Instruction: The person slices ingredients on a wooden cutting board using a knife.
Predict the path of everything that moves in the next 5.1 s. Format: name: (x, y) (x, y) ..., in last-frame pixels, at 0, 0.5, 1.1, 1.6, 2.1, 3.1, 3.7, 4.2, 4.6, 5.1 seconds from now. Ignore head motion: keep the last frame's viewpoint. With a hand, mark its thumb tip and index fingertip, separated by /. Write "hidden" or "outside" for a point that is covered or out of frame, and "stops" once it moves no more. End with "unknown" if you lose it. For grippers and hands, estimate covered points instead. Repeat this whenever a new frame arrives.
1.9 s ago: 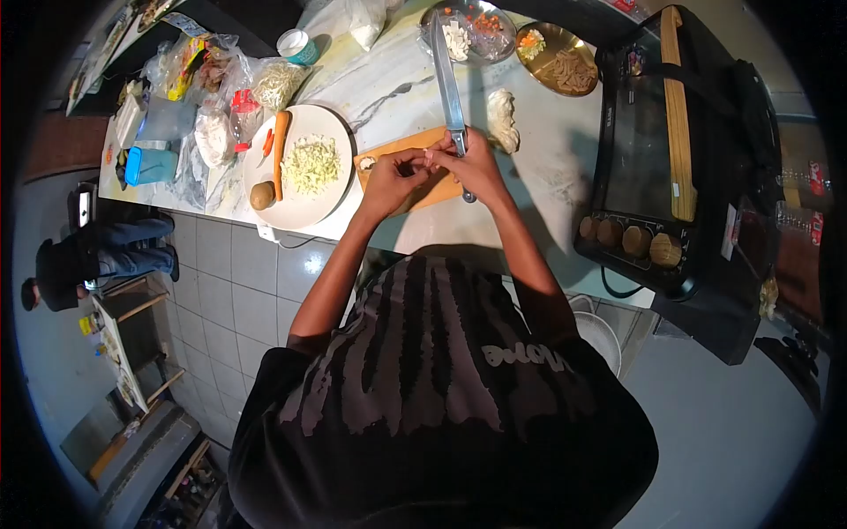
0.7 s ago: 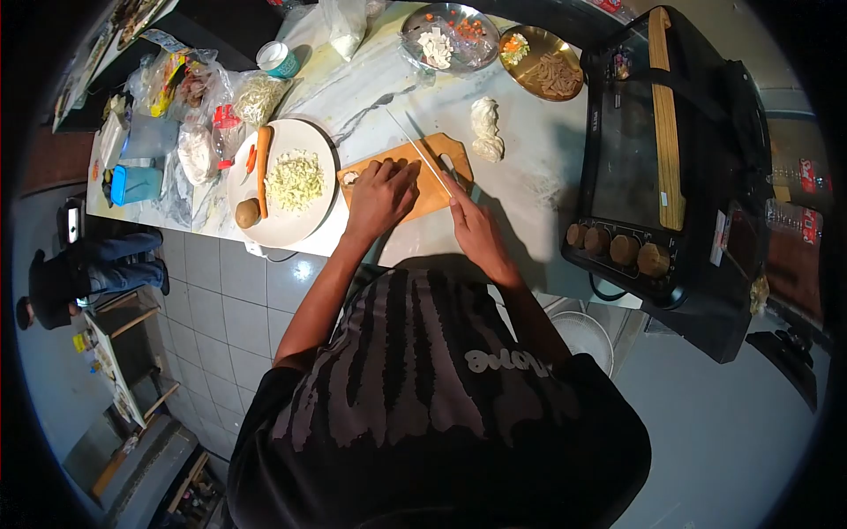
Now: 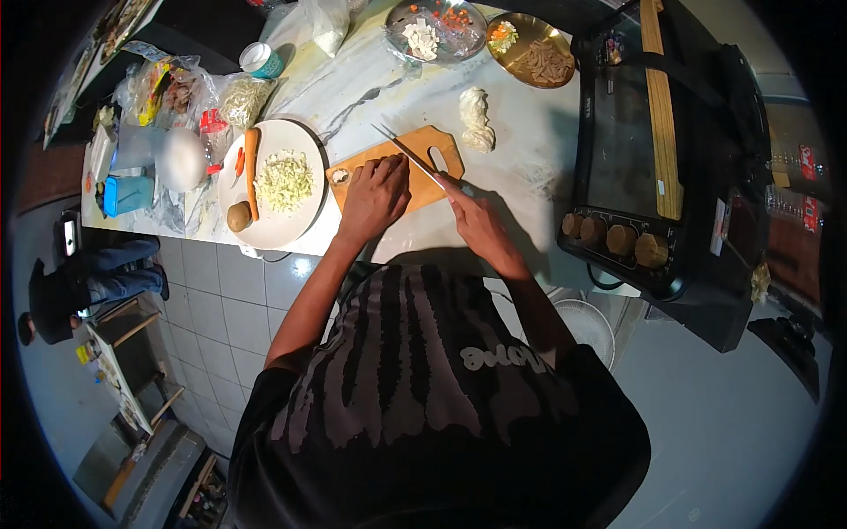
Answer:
large kitchen knife: (422, 165) (421, 165) (419, 168) (419, 167) (414, 163) (416, 171) (411, 176) (408, 170) (405, 175) (409, 176)
garlic clove: (404, 157) (404, 157) (398, 157) (398, 158) (398, 159) (395, 158) (391, 162) (388, 162) (387, 166) hidden
left hand: (404, 186)/(405, 154) (402, 190)/(404, 154) (400, 186)/(396, 155) (399, 187)/(396, 154) (400, 192)/(396, 155) (391, 160)/(383, 155) (386, 161)/(380, 157) (382, 180)/(385, 159) (381, 174)/(381, 161) (381, 166)/(377, 160)
right hand: (451, 197)/(440, 169) (449, 196)/(437, 170) (449, 199)/(435, 169) (448, 201)/(436, 170) (445, 198)/(433, 167) (436, 206)/(428, 175) (437, 212)/(429, 181) stops

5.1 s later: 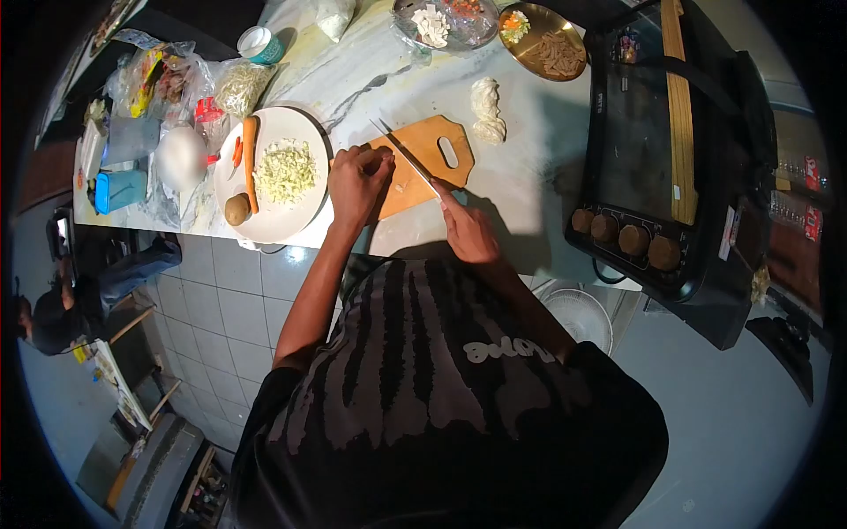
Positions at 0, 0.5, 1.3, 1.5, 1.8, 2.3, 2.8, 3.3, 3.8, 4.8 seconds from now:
large kitchen knife: (418, 168) (412, 171) (415, 171) (410, 171) (420, 167) (434, 168) (402, 190) (333, 188) (340, 182) (398, 133)
garlic clove: hidden hidden (390, 156) (391, 155) (393, 154) (400, 146) (364, 153) (297, 167) hidden hidden
left hand: (389, 157)/(385, 150) (389, 168)/(389, 154) (387, 181)/(391, 154) (388, 178)/(391, 154) (387, 161)/(386, 149) (395, 152)/(390, 142) (356, 155)/(351, 152) (316, 192)/(297, 167) (326, 184)/(283, 165) (391, 175)/(387, 167)
right hand: (445, 206)/(436, 175) (442, 208)/(432, 178) (439, 204)/(430, 181) (438, 208)/(429, 177) (443, 200)/(439, 179) (462, 200)/(453, 172) (426, 206)/(412, 178) (362, 201)/(347, 179) (367, 190)/(350, 165) (402, 182)/(409, 166)

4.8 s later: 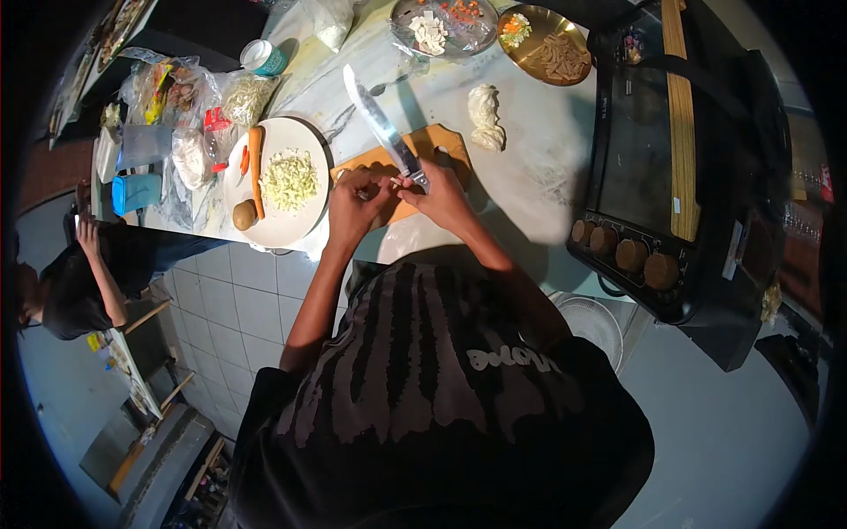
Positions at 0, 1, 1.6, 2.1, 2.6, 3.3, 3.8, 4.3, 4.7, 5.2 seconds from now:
large kitchen knife: (394, 143) (409, 129) (406, 127) (405, 127) (414, 117) (388, 130) (389, 133) (389, 125) (428, 134) (440, 174)
garlic clove: (396, 183) (389, 179) (398, 174) hidden hidden hidden hidden hidden hidden (406, 166)
left hand: (387, 185)/(383, 177) (383, 181)/(376, 176) (394, 182)/(390, 165) (399, 184)/(391, 161) (405, 195)/(402, 165) (364, 179)/(358, 172) (372, 181)/(376, 165) (395, 184)/(400, 163) (400, 186)/(401, 163) (393, 190)/(399, 165)
right hand: (399, 192)/(406, 176) (410, 161)/(416, 156) (410, 153)/(413, 142) (410, 155)/(413, 144) (423, 146)/(429, 132) (401, 166)/(407, 156) (400, 160)/(404, 147) (407, 150)/(413, 137) (436, 163)/(441, 144) (462, 211)/(453, 185)

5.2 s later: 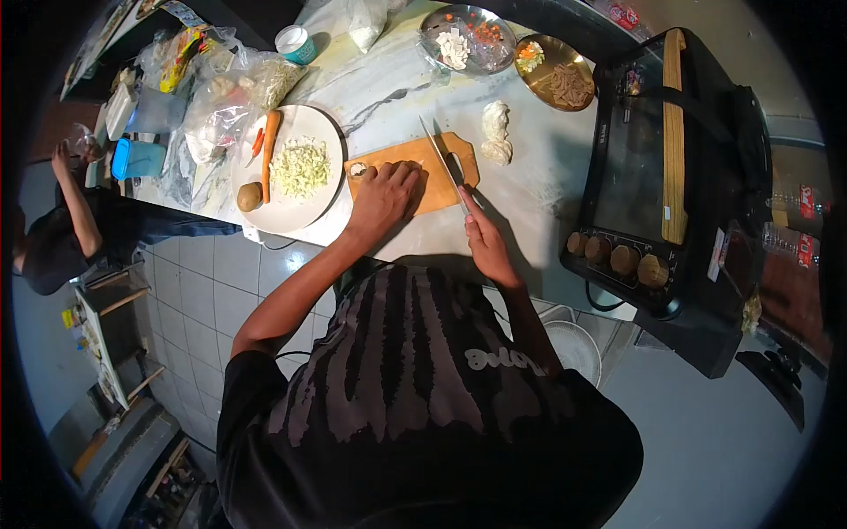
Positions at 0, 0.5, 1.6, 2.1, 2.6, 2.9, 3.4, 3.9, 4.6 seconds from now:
large kitchen knife: (451, 177) (445, 183) (438, 182) (430, 179) (431, 183) (437, 181) (435, 181) (430, 180) (428, 184)
garlic clove: (420, 167) hidden (420, 169) (414, 167) (410, 172) hidden hidden hidden (397, 154)
left hand: (404, 188)/(413, 165) (404, 197)/(417, 162) (405, 200)/(416, 164) (408, 204)/(414, 160) (406, 210)/(409, 166) (407, 208)/(410, 152) (403, 177)/(407, 159) (405, 168)/(407, 159) (406, 163)/(388, 151)
right hand: (469, 214)/(462, 189) (469, 220)/(460, 194) (457, 220)/(447, 187) (455, 221)/(444, 188) (452, 226)/(444, 192) (452, 220)/(451, 188) (451, 224)/(449, 193) (449, 223)/(444, 189) (447, 227)/(440, 195)

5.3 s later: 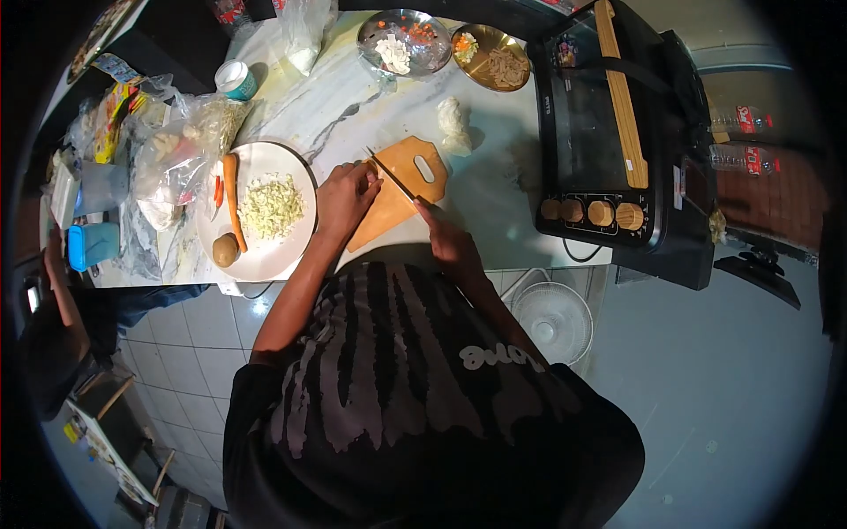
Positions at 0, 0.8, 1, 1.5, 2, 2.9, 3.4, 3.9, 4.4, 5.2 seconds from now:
large kitchen knife: (406, 192) (412, 197) (413, 195) (405, 195) (405, 192) (407, 194) (400, 198) (417, 193) (415, 197) (434, 187)
left hand: (378, 179)/(368, 178) (388, 212)/(386, 187) (383, 212)/(382, 187) (383, 220)/(376, 205) (381, 218)/(371, 213) (382, 218)/(370, 213) (384, 215)/(373, 210) (374, 184)/(372, 180) (379, 174)/(373, 167) (390, 185)/(381, 172)
right hand: (434, 228)/(420, 197) (439, 233)/(426, 202) (439, 231)/(427, 199) (432, 229)/(418, 200) (435, 229)/(420, 197) (436, 229)/(421, 199) (434, 232)/(418, 203) (440, 214)/(431, 203) (436, 212)/(424, 197) (457, 207)/(450, 185)

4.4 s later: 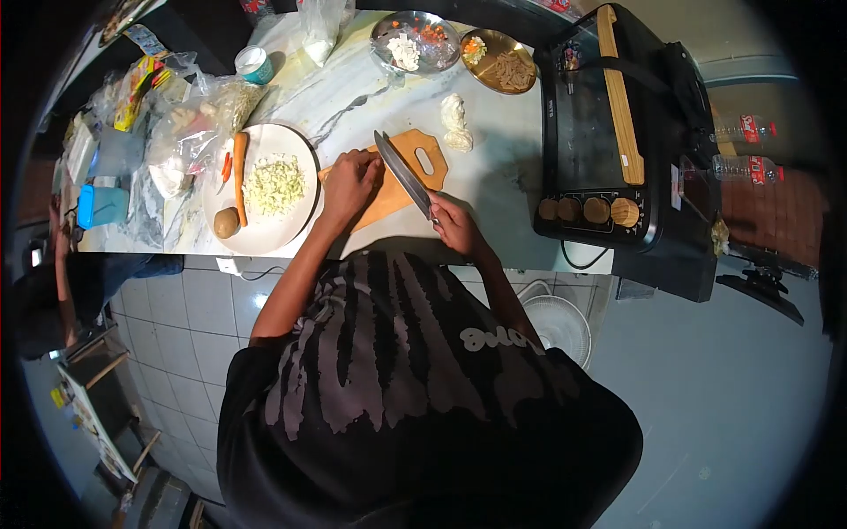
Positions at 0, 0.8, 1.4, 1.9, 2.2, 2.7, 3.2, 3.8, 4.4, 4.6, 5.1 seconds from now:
large kitchen knife: (413, 186) (433, 178) (419, 192) (335, 198) (320, 202) (359, 194) (340, 189) (329, 182) (333, 173) (336, 176) (340, 181)
garlic clove: hidden (390, 159) (392, 162) (290, 170) hidden hidden hidden hidden hidden hidden hidden
left hand: (379, 161)/(375, 155) (389, 172)/(381, 159) (391, 163)/(382, 158) (298, 194)/(273, 175) (304, 205)/(269, 191) (247, 205)/(235, 194) (285, 214)/(271, 205) (273, 217)/(265, 211) (310, 204)/(303, 204) (323, 207)/(317, 204) (327, 215)/(326, 204)
right hand: (433, 203)/(422, 188) (454, 200)/(448, 178) (436, 215)/(432, 183) (354, 207)/(339, 183) (349, 207)/(330, 190) (364, 198)/(339, 174) (374, 216)/(352, 188) (367, 213)/(344, 183) (370, 204)/(348, 176) (370, 205)/(348, 180) (364, 206)/(347, 177)

